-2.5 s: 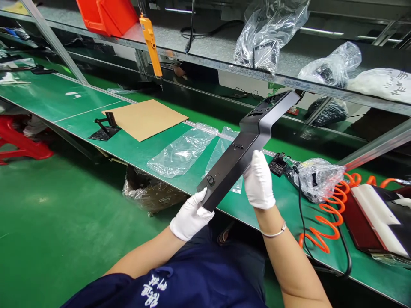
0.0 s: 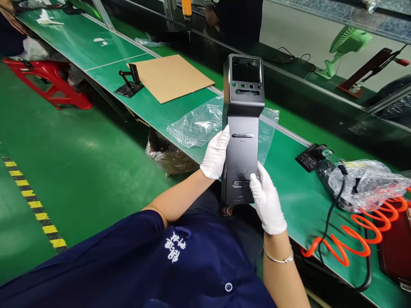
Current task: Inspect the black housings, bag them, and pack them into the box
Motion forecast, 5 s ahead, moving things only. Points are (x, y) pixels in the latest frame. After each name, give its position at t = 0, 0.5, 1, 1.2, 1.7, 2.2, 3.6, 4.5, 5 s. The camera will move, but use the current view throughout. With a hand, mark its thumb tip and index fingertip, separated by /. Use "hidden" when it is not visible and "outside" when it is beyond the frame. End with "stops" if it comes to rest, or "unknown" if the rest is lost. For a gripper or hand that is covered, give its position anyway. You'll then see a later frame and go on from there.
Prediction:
black plastic housing: (243, 130) (241, 128) (231, 121) (232, 124) (232, 126) (240, 126) (304, 201) hidden hidden
clear plastic bag: (265, 133) (265, 133) (265, 133) (265, 133) (265, 133) (265, 133) (265, 133) (232, 116) (224, 112)
left hand: (230, 125)/(240, 131) (227, 126)/(237, 131) (217, 121)/(228, 122) (218, 123)/(228, 124) (217, 122)/(229, 123) (224, 121)/(239, 124) (249, 124)/(257, 128) unknown
right hand: (247, 175)/(254, 160) (244, 178)/(256, 160) (244, 190)/(245, 179) (241, 190)/(242, 180) (268, 187)/(268, 176) (258, 183)/(268, 171) (354, 266)/(357, 258) unknown

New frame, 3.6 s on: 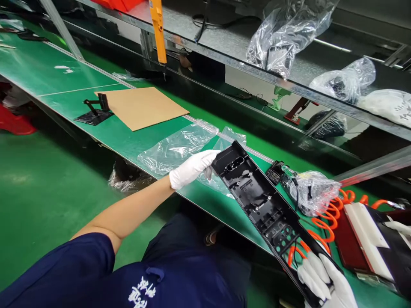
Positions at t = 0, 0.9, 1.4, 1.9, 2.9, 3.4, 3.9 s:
black plastic housing: (270, 214) hidden hidden (277, 222) (237, 203) (229, 191) (243, 179)
clear plastic bag: (225, 150) (204, 142) (197, 139) (198, 147) (245, 217) (232, 195) (247, 185)

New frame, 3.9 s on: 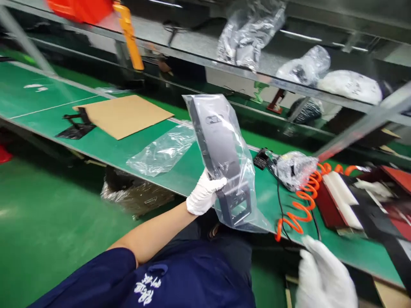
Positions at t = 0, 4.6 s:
left hand: (230, 179)/(224, 161) (239, 188)/(233, 179)

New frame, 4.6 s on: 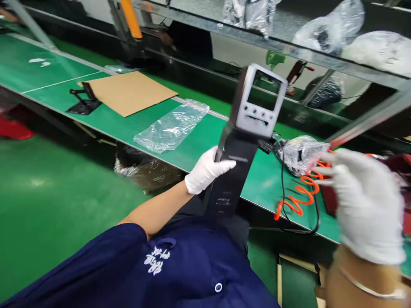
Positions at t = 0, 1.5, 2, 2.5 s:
black plastic housing: (243, 144) (193, 120) (196, 125) (198, 130)
left hand: (237, 163)/(232, 155) (194, 128)/(191, 123) unknown
right hand: (324, 164)/(322, 152) (188, 204)/(194, 194) (227, 195)/(220, 191) (271, 176)/(260, 172)

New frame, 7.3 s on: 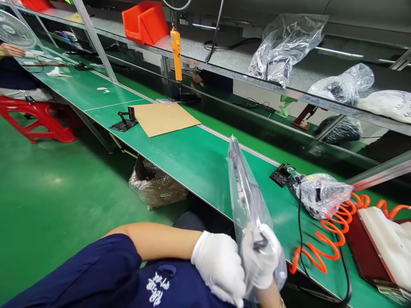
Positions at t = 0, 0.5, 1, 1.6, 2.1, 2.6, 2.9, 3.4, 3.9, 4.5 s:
black plastic housing: (247, 201) (224, 191) (214, 173) (209, 164) (235, 199) (238, 206) (241, 214) (244, 217) (231, 204) (244, 224)
clear plastic bag: (252, 214) (227, 194) (217, 175) (212, 167) (235, 203) (239, 207) (242, 217) (245, 220) (234, 206) (245, 226)
left hand: (251, 297)/(235, 278) (228, 182)/(231, 173) (215, 174)/(214, 161) (212, 170)/(210, 163) (236, 210)/(235, 191) (241, 217)/(241, 198) (244, 229)/(244, 210) (249, 233)/(247, 212) (236, 212)/(241, 195) (251, 236)/(247, 216)
right hand: (247, 231)/(256, 228) (217, 235)/(205, 231) unknown

